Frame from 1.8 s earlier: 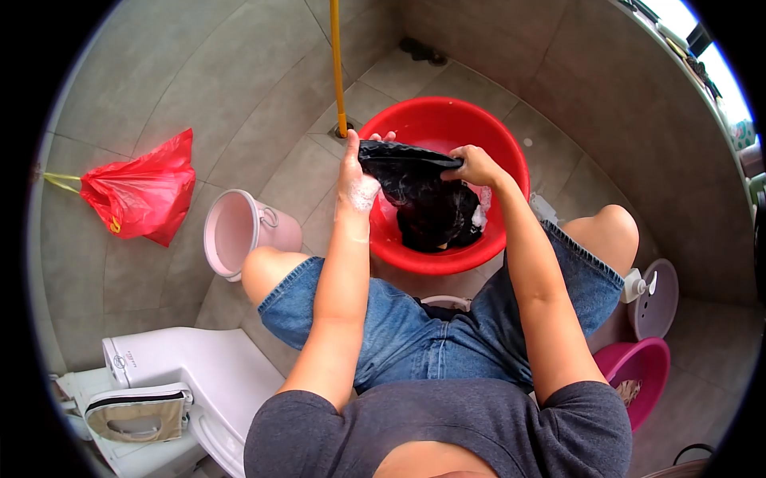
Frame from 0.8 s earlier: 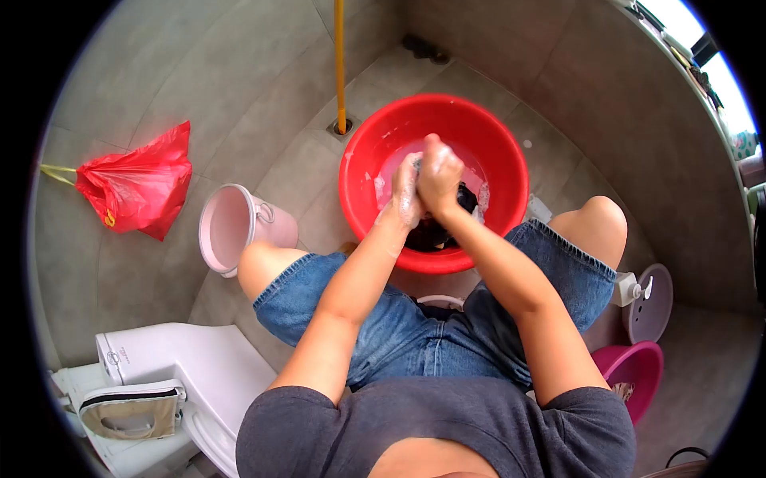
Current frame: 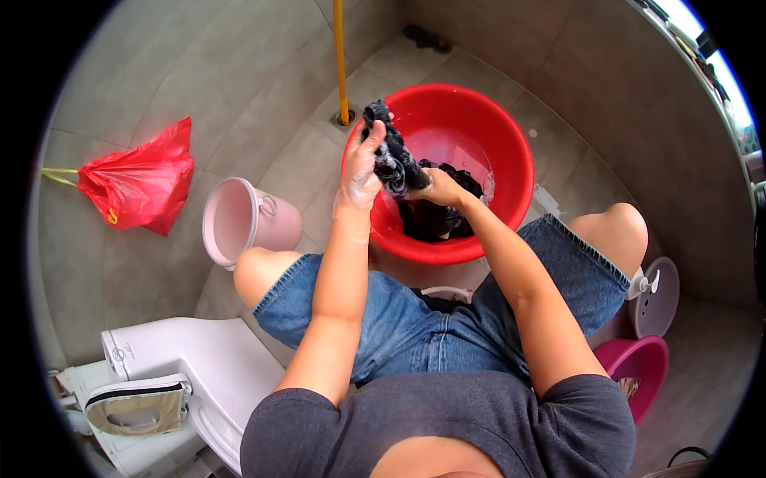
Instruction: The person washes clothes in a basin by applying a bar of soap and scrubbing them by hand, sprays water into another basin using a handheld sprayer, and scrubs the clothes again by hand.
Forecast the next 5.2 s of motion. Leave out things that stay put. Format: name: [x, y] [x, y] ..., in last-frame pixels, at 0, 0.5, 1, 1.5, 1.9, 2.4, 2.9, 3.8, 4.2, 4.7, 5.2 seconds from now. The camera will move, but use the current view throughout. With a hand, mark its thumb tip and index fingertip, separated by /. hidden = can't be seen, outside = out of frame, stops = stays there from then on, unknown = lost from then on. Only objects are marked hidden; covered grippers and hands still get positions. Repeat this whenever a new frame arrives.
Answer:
black garment: [397, 165] [433, 175] [438, 170] [441, 181] [442, 177] [411, 150] [417, 160] [445, 161] [450, 162] [441, 173] [435, 165]
left hand: [374, 122]/[383, 116] [399, 142]/[418, 140] [415, 140]/[432, 143] [434, 145]/[448, 152] [428, 136]/[437, 146] [395, 137]/[382, 111] [402, 150]/[398, 132] [395, 114]/[418, 131] [391, 120]/[402, 139] [431, 192]/[429, 153] [419, 156]/[401, 146]
right hand: [409, 194]/[406, 179] [380, 175]/[404, 149] [415, 153]/[425, 141] [450, 137]/[449, 152] [457, 132]/[460, 134] [422, 165]/[422, 152] [424, 164]/[422, 153] [409, 129]/[418, 127] [408, 130]/[409, 135] [459, 102]/[441, 105] [463, 114]/[450, 86]

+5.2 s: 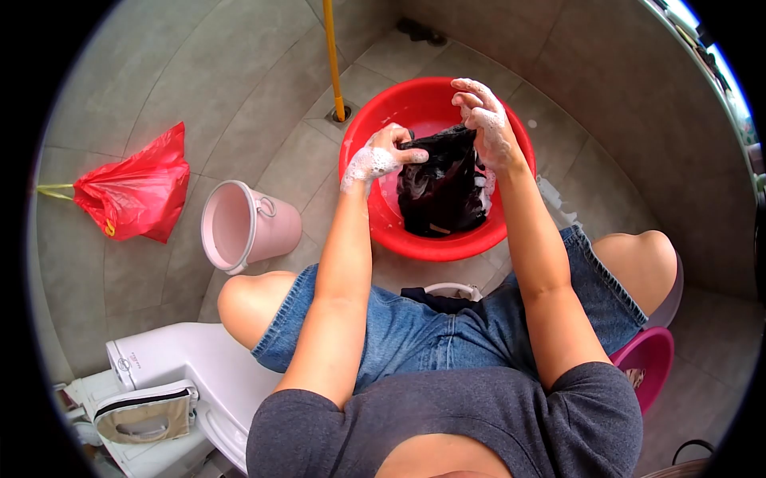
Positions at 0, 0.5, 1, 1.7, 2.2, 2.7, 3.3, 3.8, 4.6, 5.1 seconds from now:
black garment: [439, 170] [419, 156] [415, 163] [446, 160] [455, 166] [416, 160] [421, 156] [418, 167] [432, 179] [438, 171]
left hand: [421, 159]/[403, 148] [414, 118]/[401, 120] [391, 137]/[391, 130] [400, 124]/[433, 128] [420, 116]/[425, 121] [402, 106]/[408, 110] [366, 104]/[369, 104] [406, 106]/[409, 105] [401, 172]/[400, 170] [412, 166]/[408, 147]
right hand: [469, 117]/[455, 85] [439, 160]/[440, 157] [450, 166]/[455, 150] [407, 137]/[422, 116] [411, 133]/[416, 136] [450, 172]/[451, 153] [468, 136]/[466, 137] [436, 166]/[448, 145] [461, 140]/[458, 143] [452, 164]/[452, 134]

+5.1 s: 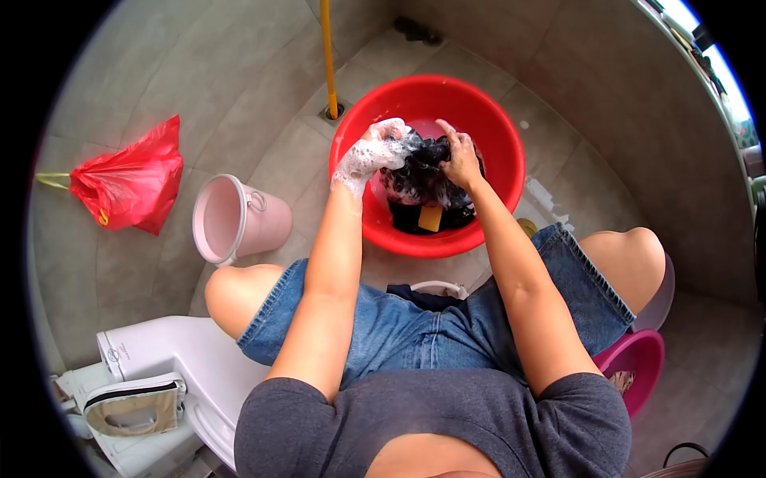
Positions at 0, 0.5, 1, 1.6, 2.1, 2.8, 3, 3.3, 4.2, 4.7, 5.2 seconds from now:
black garment: [425, 167] [425, 155] [417, 163] [426, 169] [434, 165] [414, 158] [419, 162] [422, 161] [419, 175] [431, 151] [417, 154]
left hand: [399, 161]/[396, 142] [400, 157]/[403, 146] [379, 131]/[389, 126] [395, 128]/[409, 136] [403, 127]/[407, 143] [401, 124]/[404, 119] [373, 116]/[386, 117] [371, 131]/[389, 131] [408, 131]/[413, 136] [407, 155]/[409, 150] [399, 122]/[403, 109]
right hand: [439, 161]/[440, 132] [449, 122]/[452, 113] [444, 147]/[445, 142] [405, 129]/[411, 123] [400, 132]/[405, 144] [427, 164]/[428, 147] [440, 148]/[438, 142] [365, 177]/[373, 159] [410, 127]/[414, 137] [455, 107]/[457, 97] [433, 147]/[444, 103]

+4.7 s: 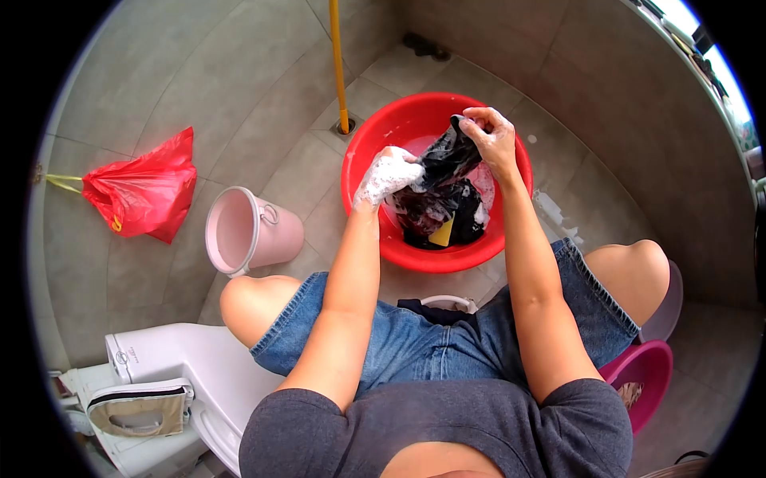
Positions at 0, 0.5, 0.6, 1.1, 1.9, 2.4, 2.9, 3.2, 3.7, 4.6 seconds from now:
black garment: [440, 167] [427, 171] [428, 172] [431, 174] [445, 169] [450, 163] [429, 185] [434, 186] [443, 193] [438, 176]
left hand: [418, 172]/[419, 167] [410, 140]/[413, 127] [411, 142]/[414, 126] [410, 149]/[412, 144] [423, 172]/[416, 169] [433, 176]/[426, 164] [414, 143]/[430, 148] [411, 151]/[418, 165] [431, 155]/[440, 156] [409, 151]/[414, 143]
right hand: [462, 125]/[465, 115] [443, 164]/[453, 120] [446, 169]/[452, 129] [467, 144]/[463, 133] [491, 118]/[482, 116] [501, 115]/[487, 111] [415, 151]/[429, 150] [408, 156]/[413, 157] [449, 137]/[445, 150] [474, 144]/[471, 111]

